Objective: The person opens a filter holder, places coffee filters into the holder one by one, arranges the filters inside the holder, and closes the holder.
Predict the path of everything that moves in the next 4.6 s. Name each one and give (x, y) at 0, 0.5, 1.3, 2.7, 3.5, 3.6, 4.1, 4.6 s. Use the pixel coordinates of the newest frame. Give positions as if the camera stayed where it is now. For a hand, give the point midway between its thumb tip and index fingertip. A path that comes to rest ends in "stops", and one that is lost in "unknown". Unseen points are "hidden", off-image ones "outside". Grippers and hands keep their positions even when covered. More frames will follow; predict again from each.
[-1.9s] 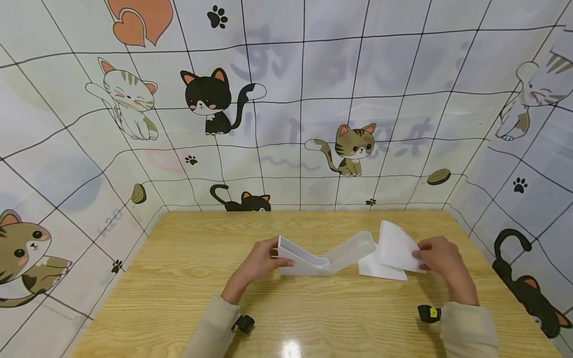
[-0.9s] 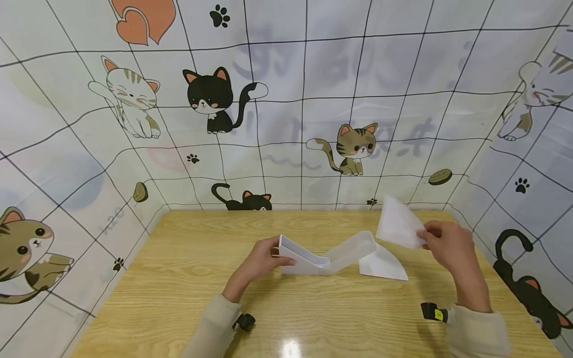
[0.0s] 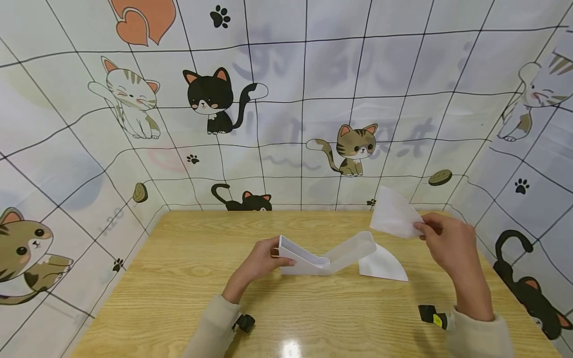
white cone coffee filter: (392, 215) (382, 213) (355, 214) (320, 224) (308, 232) (308, 232) (305, 237) (304, 239)
right hand: (419, 222) (410, 220) (380, 221) (344, 230) (332, 237) (331, 238) stops

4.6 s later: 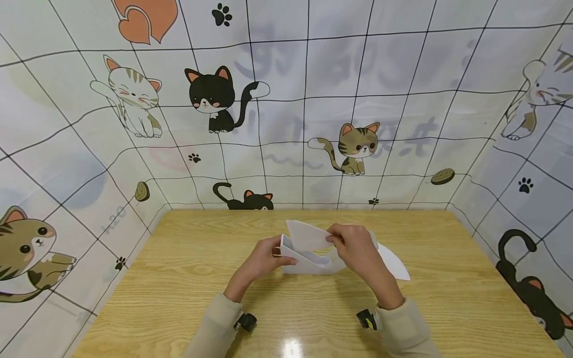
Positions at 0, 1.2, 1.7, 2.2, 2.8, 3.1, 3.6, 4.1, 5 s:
white cone coffee filter: (306, 238) (303, 246) (302, 249) (303, 249) (301, 251) stops
right hand: (329, 239) (323, 248) (321, 251) (321, 252) (321, 255) (323, 256) (323, 259) (322, 261) (317, 264)

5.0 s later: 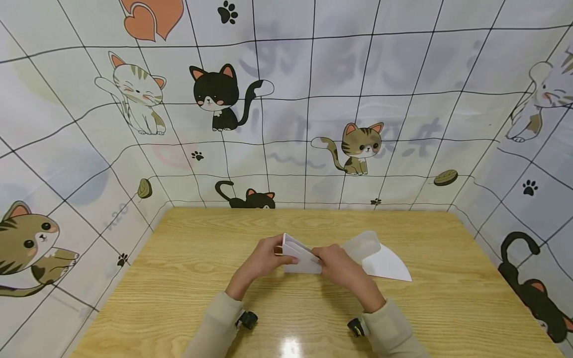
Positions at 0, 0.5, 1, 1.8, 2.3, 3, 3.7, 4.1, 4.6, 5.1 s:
right hand: (319, 264) (315, 264) (320, 259) (353, 232) (383, 222) (396, 240) (399, 254) (398, 259) (398, 260) (402, 262)

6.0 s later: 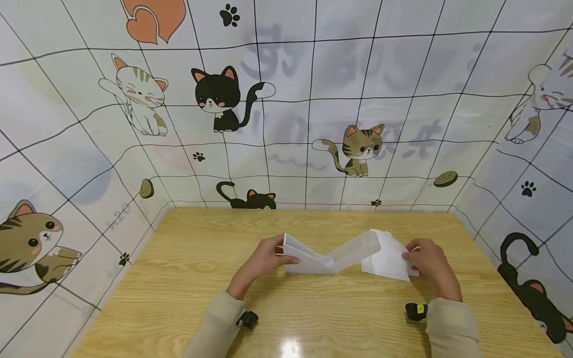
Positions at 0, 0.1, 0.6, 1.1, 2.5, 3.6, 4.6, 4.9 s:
white cone coffee filter: (389, 256) (390, 254) (391, 250) (392, 246) (393, 232) (397, 217) (377, 215) (367, 215)
right hand: (410, 254) (410, 254) (414, 249) (414, 246) (416, 235) (425, 220) (403, 216) (394, 217)

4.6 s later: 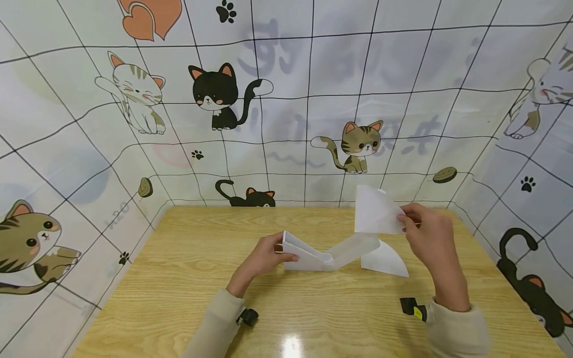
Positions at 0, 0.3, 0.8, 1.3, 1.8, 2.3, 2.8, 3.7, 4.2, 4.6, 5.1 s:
white cone coffee filter: (376, 212) (366, 212) (358, 212) (345, 216) (333, 219) (324, 221) (312, 227) (306, 235) (304, 238) stops
right hand: (402, 213) (393, 213) (384, 214) (371, 216) (358, 219) (348, 223) (335, 229) (327, 236) (324, 240) (323, 242) (322, 246)

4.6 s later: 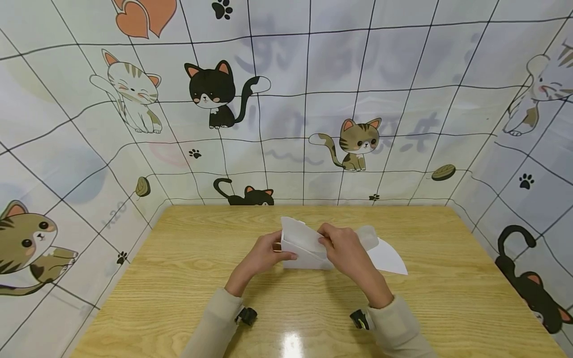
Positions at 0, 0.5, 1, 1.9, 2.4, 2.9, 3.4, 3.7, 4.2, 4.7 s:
white cone coffee filter: (302, 237) (301, 238) (302, 239) (300, 243) (300, 245) (300, 246) stops
right hand: (321, 241) (321, 244) (320, 247) (322, 248) (320, 246) (317, 250) (317, 249) (318, 252) (318, 254) (321, 257)

